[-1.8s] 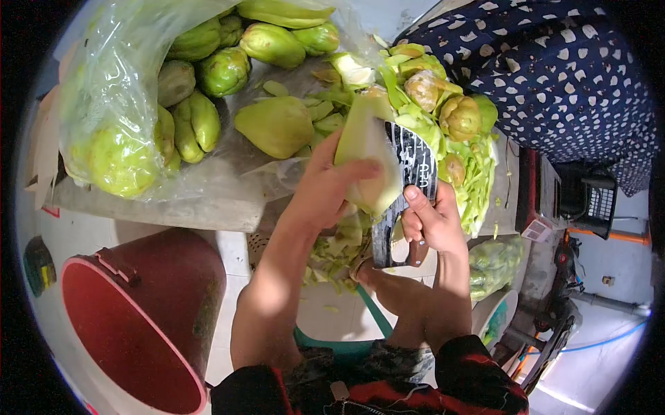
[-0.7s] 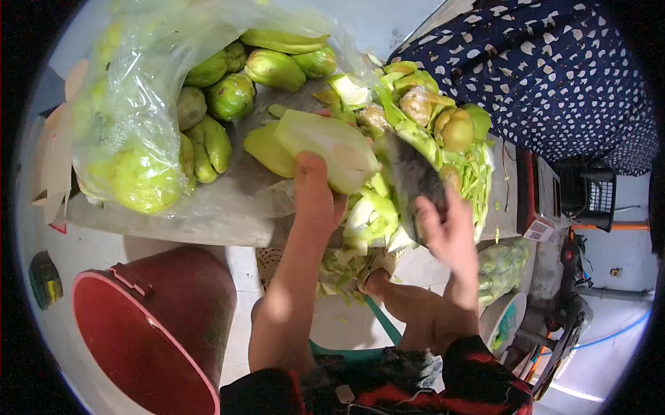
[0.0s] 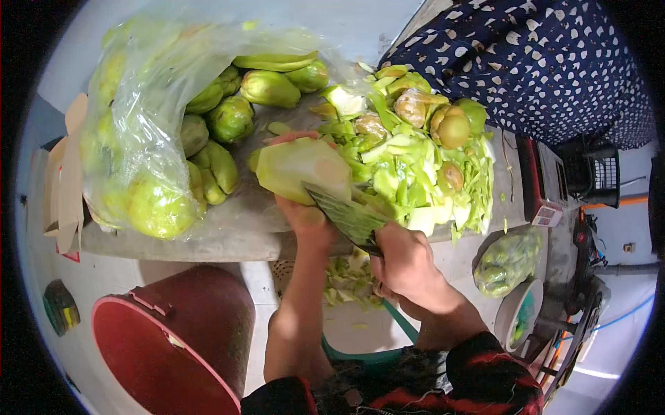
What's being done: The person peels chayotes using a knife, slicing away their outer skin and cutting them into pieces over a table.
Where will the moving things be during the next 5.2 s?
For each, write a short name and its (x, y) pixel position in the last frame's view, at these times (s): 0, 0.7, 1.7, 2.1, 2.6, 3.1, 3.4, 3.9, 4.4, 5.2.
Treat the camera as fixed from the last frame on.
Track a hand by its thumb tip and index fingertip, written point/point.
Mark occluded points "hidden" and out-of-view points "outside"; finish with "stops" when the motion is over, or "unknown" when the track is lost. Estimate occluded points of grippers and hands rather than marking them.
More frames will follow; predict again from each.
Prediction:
cleaver with wooden handle: (348, 218) (350, 212) (363, 194) (404, 187) (416, 181) (412, 189) (405, 201) (458, 157) (500, 167) (498, 170)
peeled chayote: (303, 170) (323, 169) (333, 166) (344, 169) (328, 172) (332, 165) (336, 170) (303, 192) (170, 367) hidden
pale green chayote: (255, 162) (255, 162) (255, 162) (255, 162) (255, 162) (255, 162) (255, 162) (255, 162) (255, 162) (298, 162)
left hand: (307, 181)/(287, 136) (289, 194)/(318, 138) (334, 160)/(336, 138) (330, 155)/(341, 136) (273, 153)/(334, 131) (297, 149)/(338, 135) (301, 165)/(335, 133) (286, 208)/(305, 165) (180, 378)/(151, 357) (322, 184)/(335, 137)
right hand: (378, 254)/(380, 246) (381, 245)/(382, 241) (384, 221)/(392, 217) (409, 204)/(408, 195) (416, 190)/(418, 189) (422, 189)/(422, 201) (417, 196)/(422, 214) (479, 153)/(469, 164) (525, 159)/(516, 169) (506, 168)/(500, 172)

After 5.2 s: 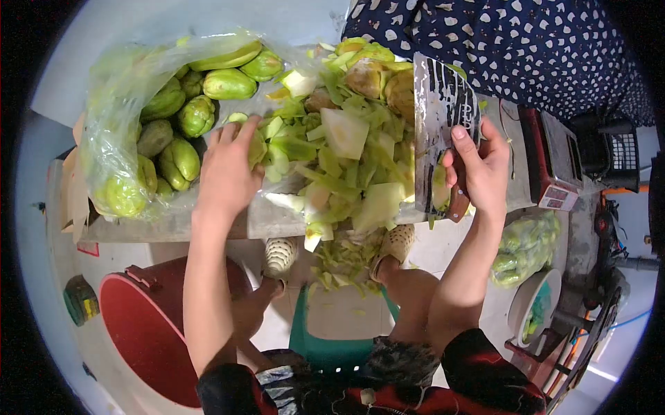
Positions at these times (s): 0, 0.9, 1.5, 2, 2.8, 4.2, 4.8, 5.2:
cleaver with wooden handle: (447, 130) (314, 185) (305, 234) (371, 158) (353, 148) (298, 232) (305, 232) (354, 150)
pale green chayote: (249, 147) (268, 191) (310, 178) (308, 184) (307, 182) (291, 173) (292, 179) (292, 186)
left hand: (252, 165)/(256, 119) (269, 218)/(257, 174) (311, 199)/(278, 158) (305, 217)/(276, 163) (302, 213)/(273, 161) (272, 208)/(276, 159) (274, 209)/(280, 156) (275, 228)/(278, 160)
right hand: (455, 125)/(455, 133) (355, 226)/(341, 200) (333, 247)/(318, 226) (388, 183)/(382, 161) (373, 183)/(366, 163) (317, 226)/(319, 226) (327, 233)/(323, 226) (365, 179)/(368, 171)

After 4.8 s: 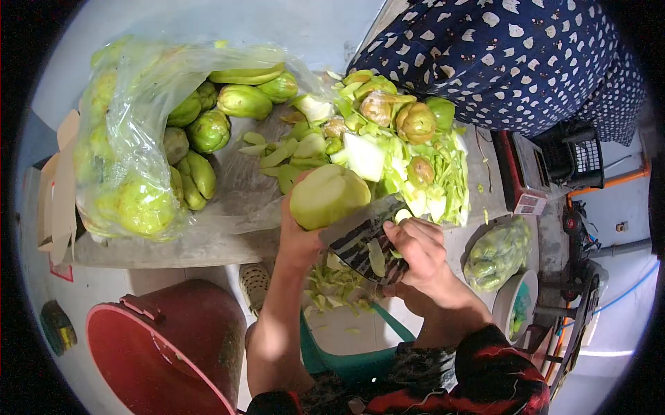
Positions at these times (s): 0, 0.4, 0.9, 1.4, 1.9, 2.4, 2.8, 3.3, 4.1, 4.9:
cleaver with wooden handle: (368, 241) (387, 171) (382, 173) (382, 176) (374, 163) (354, 207) (345, 219) (343, 215) (357, 208) (362, 184)
pale green chayote: (328, 197) (327, 205) (301, 180) (308, 172) (305, 171) (309, 167) (315, 175) (318, 173) (317, 180) (321, 197)
left hand: (340, 221)/(331, 174) (337, 240)/(328, 178) (314, 192)/(277, 159) (317, 192)/(279, 160) (304, 190)/(284, 160) (292, 175)/(295, 158) (290, 176)/(315, 167) (297, 177)/(320, 169) (294, 180)/(311, 158) (297, 195)/(321, 164)
right hand: (385, 240)/(389, 233) (396, 196)/(401, 189) (388, 192)/(397, 196) (381, 203)/(388, 202) (380, 192)/(389, 193) (367, 227)/(377, 199) (363, 229)/(365, 215) (365, 223)/(364, 210) (374, 228)/(375, 203) (385, 206)/(384, 191)

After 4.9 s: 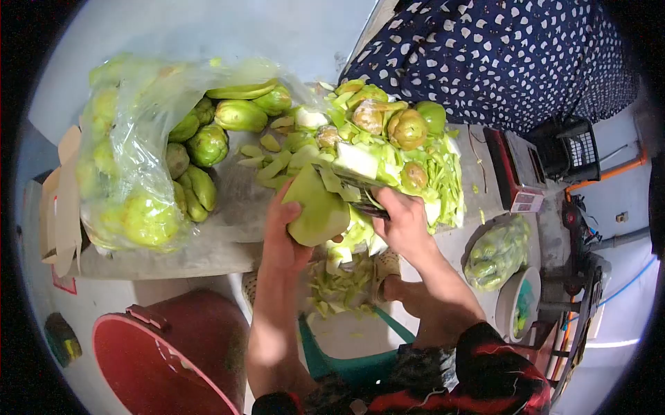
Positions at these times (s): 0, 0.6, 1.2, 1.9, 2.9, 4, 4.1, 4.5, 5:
cleaver with wooden handle: (355, 191) (350, 216) (347, 232) (368, 184) (349, 222) (359, 193) (361, 209) (366, 184) (365, 185)
pale green chayote: (316, 205) (306, 197) (314, 194) (320, 203) (313, 189) (318, 209) (315, 207) (323, 209) (326, 212)
left hand: (294, 204)/(316, 174) (281, 199)/(304, 170) (289, 205)/(310, 175) (294, 208)/(318, 176) (288, 185)/(308, 172) (292, 204)/(317, 176) (302, 209)/(319, 179) (303, 214)/(326, 179) (299, 213)/(329, 184)
right hand: (379, 211)/(377, 197) (366, 237)/(373, 213) (367, 252)/(371, 222) (386, 207)/(389, 193) (371, 226)/(374, 215) (377, 223)/(380, 201) (377, 232)/(379, 209) (381, 212)/(387, 199) (381, 208)/(388, 197)

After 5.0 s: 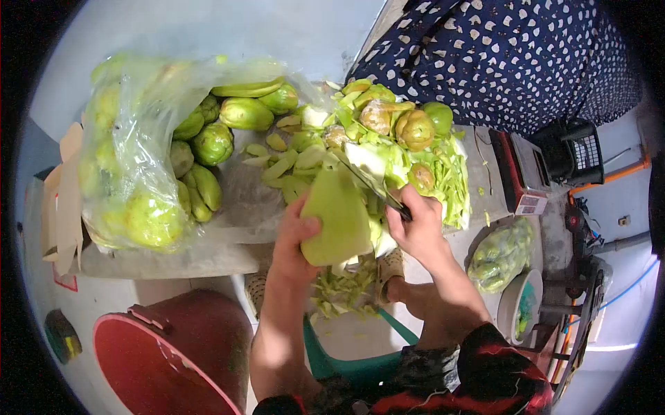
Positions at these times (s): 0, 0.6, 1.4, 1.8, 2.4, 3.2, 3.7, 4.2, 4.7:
cleaver with wooden handle: (374, 187) (357, 232) (365, 215) (369, 195) (344, 239) (344, 239) (348, 224) (346, 239) (353, 216)
pale green chayote: (336, 214) (321, 196) (318, 208) (327, 214) (313, 199) (310, 199) (307, 203) (310, 198) (303, 204)
left hand: (308, 215)/(338, 186) (277, 192)/(322, 175) (269, 203)/(312, 179) (283, 207)/(331, 184) (279, 189)/(321, 176) (276, 195)/(316, 177) (269, 198)/(305, 176) (271, 198)/(314, 176) (261, 196)/(293, 170)
right hand: (390, 210)/(397, 199) (372, 228)/(381, 232) (375, 234)/(384, 216) (383, 215)/(388, 206) (366, 232)/(373, 238) (367, 238)/(369, 232) (368, 241)/(372, 219) (370, 246)/(371, 232) (369, 237)/(377, 215)

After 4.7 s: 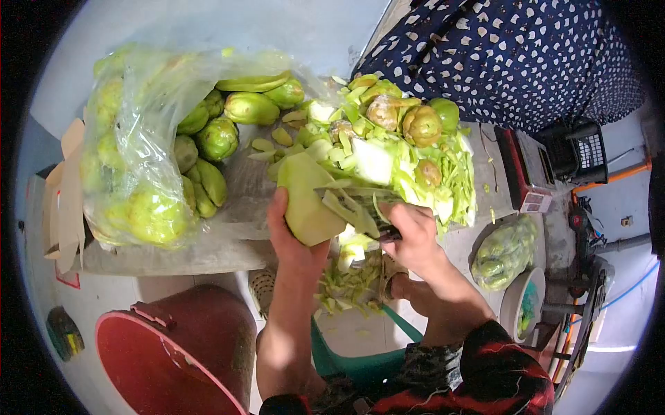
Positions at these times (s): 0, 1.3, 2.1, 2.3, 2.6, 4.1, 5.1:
cleaver with wooden handle: (362, 212) (373, 188) (350, 229) (351, 229) (359, 217) (368, 210) (363, 218)
left hand: (269, 191)/(301, 165) (273, 191)/(313, 169) (281, 188)/(329, 173) (280, 188)/(332, 172) (281, 188)/(327, 172) (280, 199)/(316, 169) (258, 191)/(308, 162)
right hand: (377, 233)/(386, 211) (387, 216)/(393, 201) (371, 226)/(376, 228) (371, 226)/(378, 228) (381, 219)/(380, 213) (388, 229)/(390, 211) (385, 226)/(390, 214)

